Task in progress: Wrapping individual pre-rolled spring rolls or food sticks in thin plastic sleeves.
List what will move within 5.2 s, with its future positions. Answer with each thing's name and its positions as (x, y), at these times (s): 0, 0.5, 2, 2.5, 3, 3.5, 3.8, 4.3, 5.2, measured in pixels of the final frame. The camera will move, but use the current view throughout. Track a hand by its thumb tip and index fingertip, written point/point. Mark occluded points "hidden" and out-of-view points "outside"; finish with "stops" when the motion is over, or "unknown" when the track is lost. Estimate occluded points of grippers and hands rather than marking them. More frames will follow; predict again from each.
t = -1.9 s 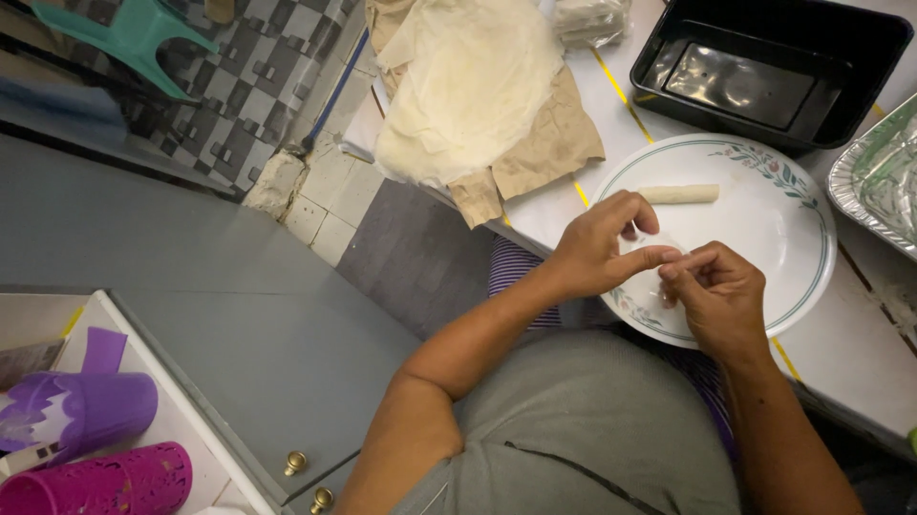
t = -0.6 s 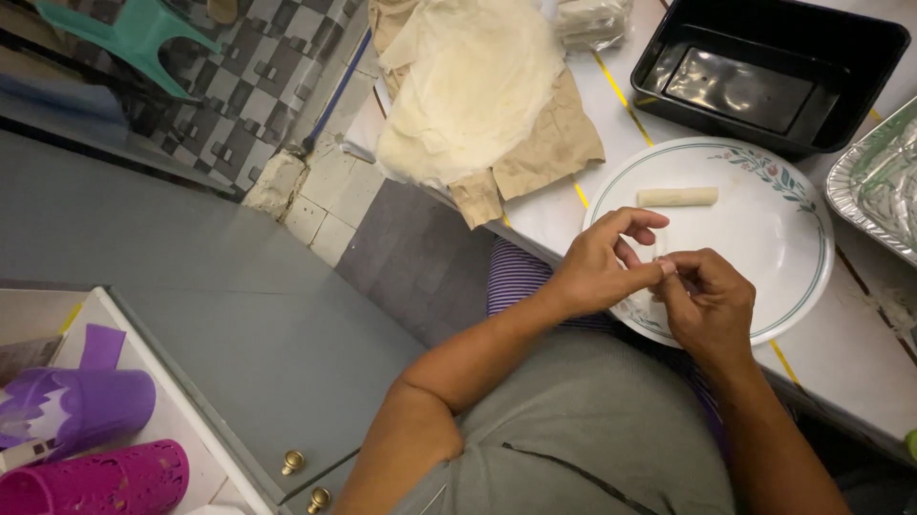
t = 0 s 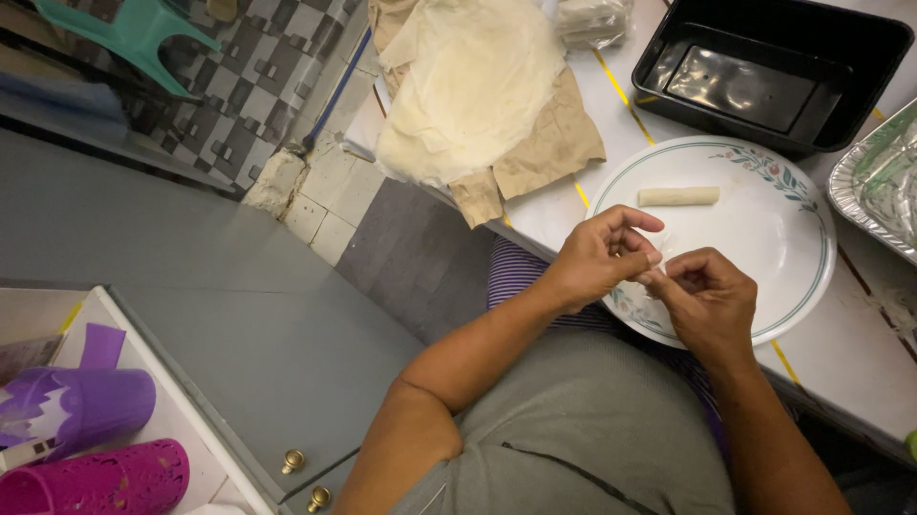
left hand: (658, 259)/(659, 231) (653, 254)/(654, 223) (656, 245)/(647, 227) (667, 266)/(677, 227) (658, 242)/(654, 244) (666, 252)/(641, 269) (665, 253)/(637, 268) (666, 255)/(642, 269) (654, 245)/(655, 249)
right hand: (644, 273)/(664, 277) (659, 260)/(664, 266) (656, 261)/(662, 252) (679, 260)/(678, 251) (676, 263)/(672, 241) (678, 252)/(673, 280) (673, 255)/(668, 258) (674, 254)/(677, 275) (662, 259)/(666, 263)

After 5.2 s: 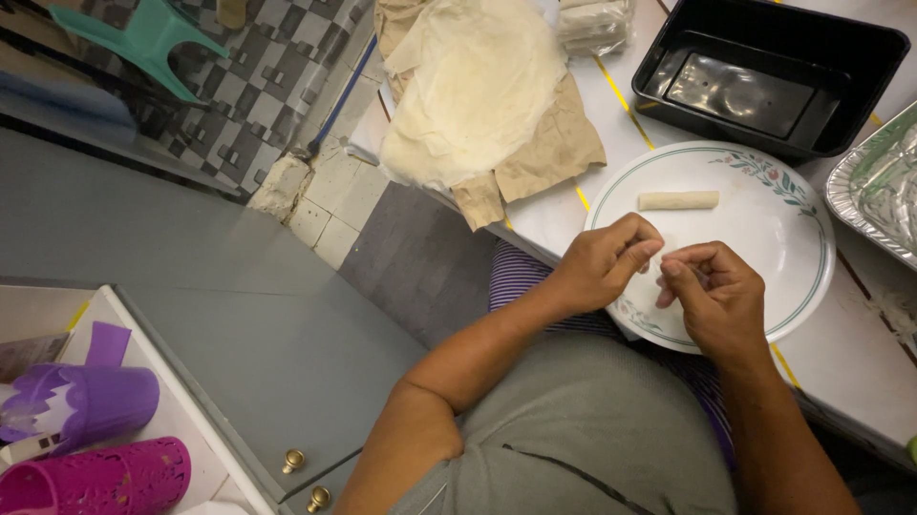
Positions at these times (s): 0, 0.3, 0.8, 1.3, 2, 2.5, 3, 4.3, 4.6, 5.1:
left hand: (655, 247)/(655, 251) (662, 253)/(670, 256) (659, 254)/(649, 267) (658, 252)/(637, 275) (665, 264)/(662, 266) (664, 258)/(651, 263) (669, 267)/(650, 280) (655, 257)/(623, 250) (659, 271)/(650, 260) (658, 257)/(652, 258)
right hand: (663, 261)/(666, 266) (677, 252)/(667, 270) (675, 259)/(664, 271) (676, 260)/(670, 279) (681, 252)/(671, 277) (676, 259)/(669, 272) (686, 255)/(679, 265) (673, 254)/(671, 262) (680, 249)/(676, 263) (676, 257)/(670, 255)

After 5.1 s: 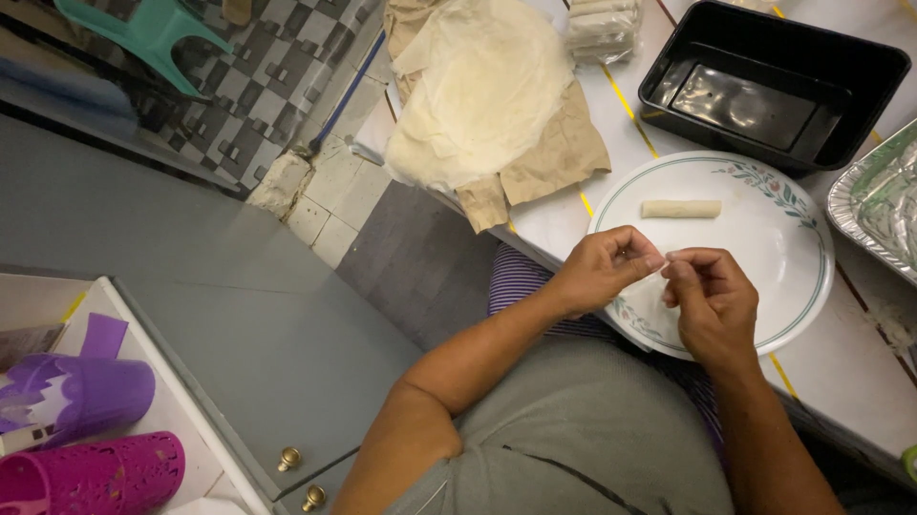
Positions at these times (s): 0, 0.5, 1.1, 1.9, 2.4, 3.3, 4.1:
clear plastic sleeve: (646, 292) (647, 287) (644, 287) (640, 287) (640, 285) (640, 280) (651, 274)
left hand: (661, 261)/(654, 263) (662, 265)/(651, 271) (662, 262)/(647, 271) (657, 258)/(651, 257) (656, 252)/(642, 258) (648, 244)/(642, 252) (645, 236)/(645, 240)
right hand: (679, 262)/(673, 260) (691, 256)/(680, 262) (670, 260)/(671, 269) (665, 264)/(668, 262) (660, 274)/(666, 276) (660, 282)/(662, 278) (681, 262)/(682, 261)

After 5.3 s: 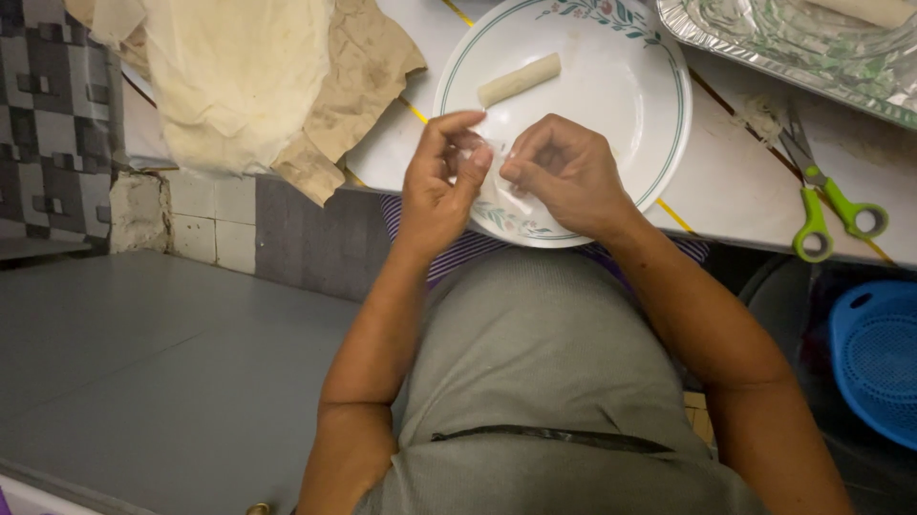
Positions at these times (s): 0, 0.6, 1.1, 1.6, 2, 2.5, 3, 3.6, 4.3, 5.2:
clear plastic sleeve: (502, 190) (506, 199) (505, 198) (500, 196) (481, 210) (473, 221) (475, 240) (494, 264) (487, 272) (514, 293)
left hand: (483, 146)/(477, 112) (490, 159)/(521, 149) (483, 156)/(488, 156) (484, 165)/(486, 159) (457, 171)/(464, 170) (465, 187)/(470, 189) (454, 204)/(468, 202) (469, 284)/(478, 278) (459, 247)/(453, 256) (483, 276)/(478, 292)
right hand: (501, 168)/(517, 169) (508, 174)/(530, 175) (513, 189)/(523, 158) (502, 169)/(501, 160) (504, 185)/(512, 187) (491, 191)/(502, 200) (498, 232)/(488, 216) (538, 215)/(521, 263) (522, 285)/(542, 290) (559, 291)/(543, 325)

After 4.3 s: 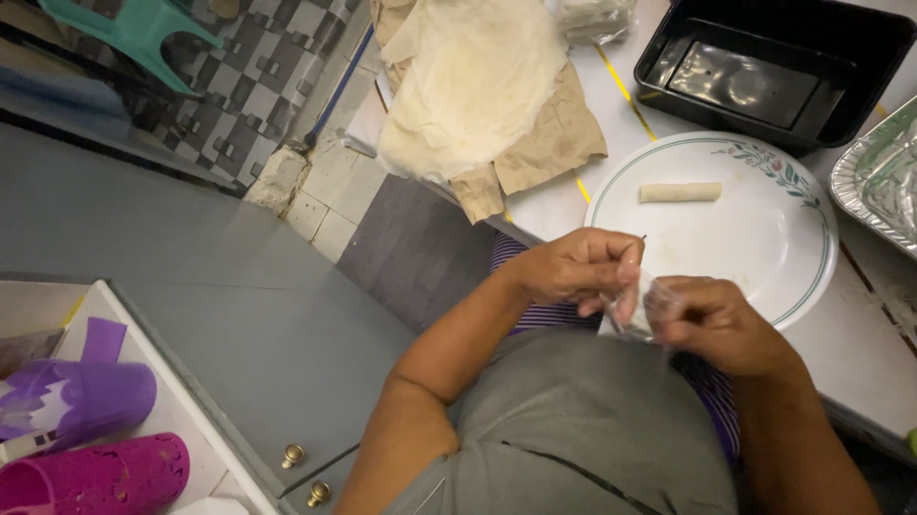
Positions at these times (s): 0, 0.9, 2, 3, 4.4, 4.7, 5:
clear plastic sleeve: (638, 310) (666, 331) (661, 365) (656, 329) (652, 343) (643, 319) (641, 266)
left hand: (633, 278)/(618, 286) (643, 308)/(624, 323) (639, 336)/(625, 355) (623, 339)/(633, 341) (620, 331)/(624, 358) (620, 283)/(616, 324) (605, 217)/(611, 251)
right hand: (666, 332)/(670, 349) (719, 336)/(681, 367) (695, 398)/(667, 412) (716, 308)/(643, 338) (704, 350)/(673, 370) (716, 347)/(694, 366) (689, 264)/(664, 276)

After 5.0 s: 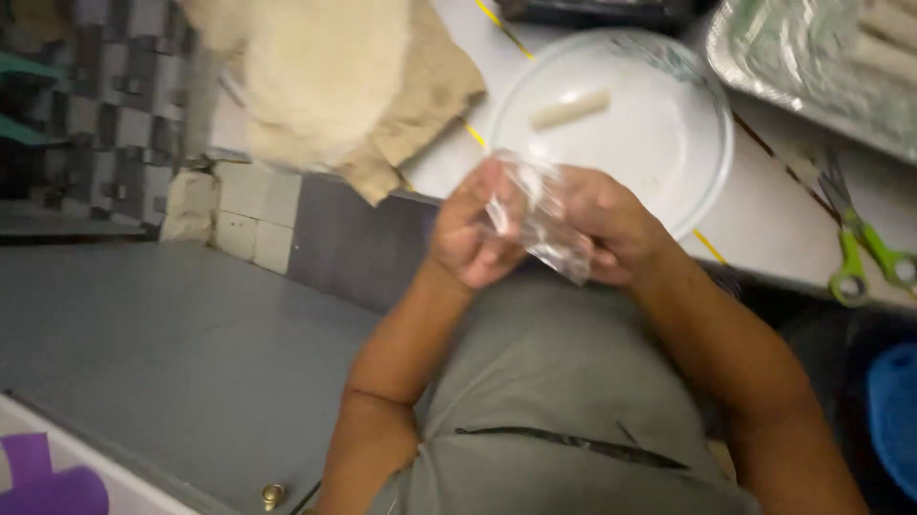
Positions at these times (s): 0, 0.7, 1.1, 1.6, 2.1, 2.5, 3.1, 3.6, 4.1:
clear plastic sleeve: (534, 215) (541, 220) (540, 237) (552, 231) (548, 217) (525, 253) (530, 236) (549, 178) (552, 171)
left hand: (489, 168)/(504, 204) (522, 166)/(535, 195) (526, 197)/(519, 218) (547, 206)/(543, 210) (546, 202)/(542, 204) (529, 202)/(523, 217) (529, 189)/(543, 177) (505, 190)/(486, 154) (550, 227)/(524, 193)
right hand: (575, 203)/(558, 221) (572, 231)/(552, 244) (558, 236)/(557, 255) (569, 219)/(566, 228) (568, 226)/(570, 237) (549, 271)/(519, 248) (547, 238)/(547, 246) (546, 216)/(564, 134) (542, 235)/(567, 141)

